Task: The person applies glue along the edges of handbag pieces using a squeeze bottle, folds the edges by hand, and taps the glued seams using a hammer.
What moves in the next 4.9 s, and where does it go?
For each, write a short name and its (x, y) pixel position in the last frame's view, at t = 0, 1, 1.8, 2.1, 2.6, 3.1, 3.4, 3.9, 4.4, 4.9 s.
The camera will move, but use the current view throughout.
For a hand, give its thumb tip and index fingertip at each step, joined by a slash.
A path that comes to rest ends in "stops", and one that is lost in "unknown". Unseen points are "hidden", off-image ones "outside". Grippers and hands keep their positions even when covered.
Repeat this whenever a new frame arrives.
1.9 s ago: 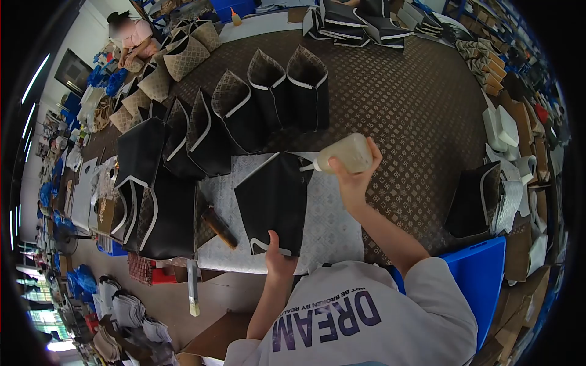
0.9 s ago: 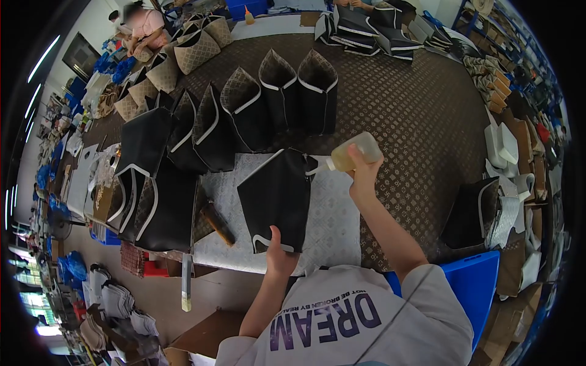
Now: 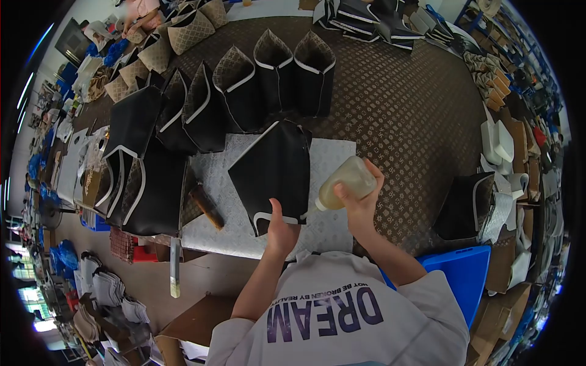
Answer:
translucent glue squeeze bottle: (347, 184) (361, 110) (354, 109) (350, 120) (352, 156) (351, 182) (358, 177) (331, 114) (338, 125) (448, 243)
black handbag shell with white trim: (273, 176) (282, 190) (293, 198) (291, 194) (295, 179) (286, 171) (292, 175) (294, 189) (290, 192) (364, 138)
left hand: (270, 197)/(293, 186) (266, 168)/(263, 157) (285, 157)/(284, 151) (285, 152)/(284, 147) (274, 134)/(272, 130) (259, 129)/(258, 126) (267, 131)/(266, 128) (271, 145)/(271, 142) (273, 146)/(273, 143) (371, 83)/(371, 83)
right hand: (337, 186)/(367, 164) (361, 108)/(376, 87) (345, 109)/(381, 83) (340, 120)/(374, 91) (334, 167)/(372, 126) (333, 193)/(365, 160) (339, 191)/(376, 147) (314, 124)/(358, 78) (328, 133)/(353, 91) (462, 246)/(453, 237)

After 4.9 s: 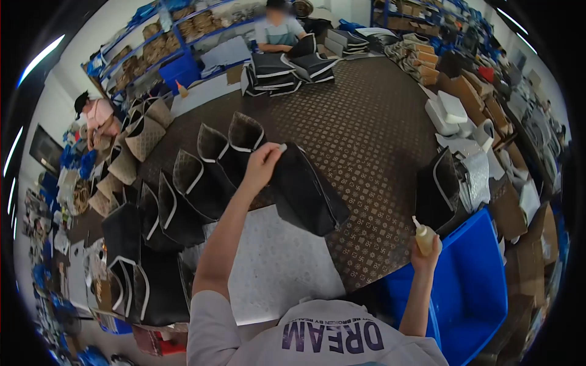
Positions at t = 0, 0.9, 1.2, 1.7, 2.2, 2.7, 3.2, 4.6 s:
translucent glue squeeze bottle: (425, 239) (426, 302) (437, 309) (419, 233) (320, 184) (282, 185) (273, 191) (314, 234)
black handbag shell with white trim: (307, 190) (283, 149) stops
black handbag shell with white trim: (438, 190) (447, 192) (432, 196) (303, 231) (249, 258) (262, 264) (263, 265) (259, 251)
left hand: (279, 150)/(281, 149) (469, 202)/(454, 189) (440, 202)/(423, 192) (268, 236)/(279, 228) (243, 282)/(254, 268) (269, 285)/(278, 278) (272, 283)/(287, 280) (258, 261)/(277, 248)
right hand: (439, 234)/(429, 230) (438, 301)/(429, 297) (448, 309)/(439, 306) (429, 228)/(423, 228) (312, 195)/(338, 152) (273, 190)/(289, 160) (263, 198)/(277, 165) (307, 232)/(319, 208)

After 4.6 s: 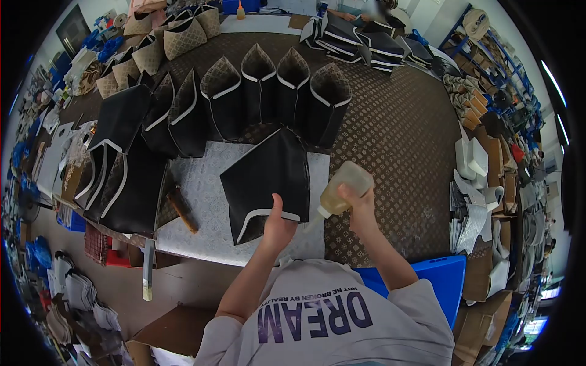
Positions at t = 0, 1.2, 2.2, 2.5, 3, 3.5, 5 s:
translucent glue squeeze bottle: (345, 189) (333, 115) (326, 180) (337, 186) (401, 170) (404, 154) (334, 138)
black handbag shell with white trim: (268, 185) (259, 213) (257, 184) (262, 182) (289, 180) (262, 178) (257, 196)
left hand: (270, 193)/(295, 188) (262, 161)/(264, 157) (246, 130)/(247, 127) (253, 130)/(253, 128) (278, 208)/(265, 201) (216, 171)/(227, 168) (263, 219)/(274, 220)
right hand: (344, 183)/(357, 167) (326, 114)/(355, 93) (311, 190)/(342, 153) (324, 197)/(353, 160) (411, 165)/(409, 158) (416, 150)/(408, 141) (323, 143)/(351, 117)

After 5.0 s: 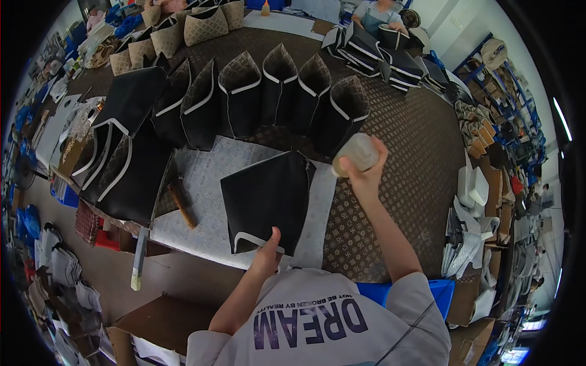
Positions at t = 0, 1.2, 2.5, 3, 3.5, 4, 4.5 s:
translucent glue squeeze bottle: (355, 156) (337, 152) (365, 195) (359, 196) (401, 147) (355, 128) (346, 131)
black handbag shell with white trim: (267, 201) (271, 213) (279, 199) (291, 188) (280, 201) (269, 222) (265, 222)
left hand: (271, 226)/(280, 227) (285, 235)/(284, 246) (293, 225)/(298, 219) (279, 204)/(290, 185) (255, 169)/(252, 152) (284, 169)/(284, 163) (281, 164)/(281, 161)
right hand: (344, 159)/(374, 137) (328, 149)/(347, 131) (363, 191)/(382, 179) (363, 191)/(371, 171) (403, 148)/(416, 127) (353, 124)/(374, 106) (341, 129)/(360, 110)

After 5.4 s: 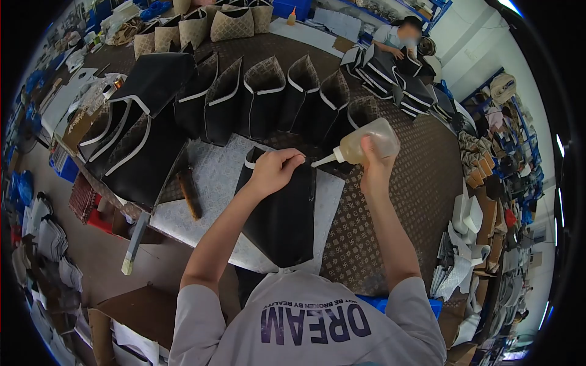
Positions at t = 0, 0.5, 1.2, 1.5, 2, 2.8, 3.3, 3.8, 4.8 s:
translucent glue squeeze bottle: (368, 144) (355, 169) (351, 208) (356, 194) (361, 174) (365, 140) (355, 195) (416, 232) (379, 259)
black handbag shell with white trim: (280, 215) (282, 201) (281, 195) (282, 199) (282, 201) (281, 208) (280, 194) (320, 203) (379, 153)
left hand: (301, 160)/(300, 158) (296, 145)/(295, 143) (288, 137)/(286, 135) (292, 141)/(291, 139) (291, 143)/(291, 142) (297, 149)/(297, 148) (289, 136)/(288, 136) (359, 163)/(354, 163) (366, 155)/(384, 151)
right hand: (366, 138)/(386, 128) (346, 167)/(374, 146) (342, 207)/(370, 187) (349, 192)/(376, 175) (359, 171)/(375, 159) (363, 136)/(383, 129) (341, 195)/(367, 173) (420, 226)/(412, 223) (383, 264)/(379, 256)

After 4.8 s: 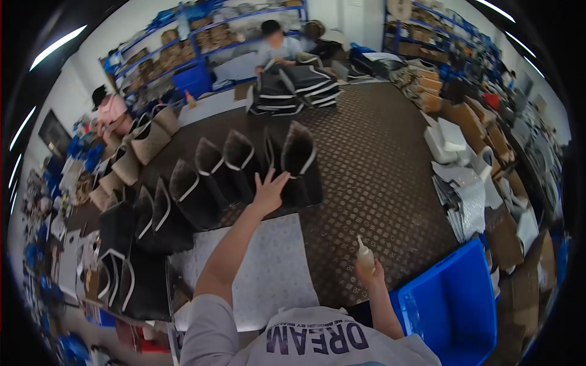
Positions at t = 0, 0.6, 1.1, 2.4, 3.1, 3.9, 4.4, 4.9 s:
translucent glue squeeze bottle: (365, 260) (287, 223) (279, 229) stops
black handbag shell with white trim: (116, 229) (116, 229) (116, 229) (116, 229) (116, 229) (116, 229) (116, 227) (61, 249)
left hand: (275, 192)/(288, 176) (207, 330)/(206, 322) outside/(211, 364) outside outside outside outside/(158, 362) outside/(131, 360)
right hand: (376, 259)/(367, 255) (292, 221)/(288, 225) (261, 256)/(265, 255) (198, 330)/(196, 328) (197, 333)/(197, 332) (179, 331)/(177, 333) (111, 253)/(108, 246) (63, 259)/(67, 253)

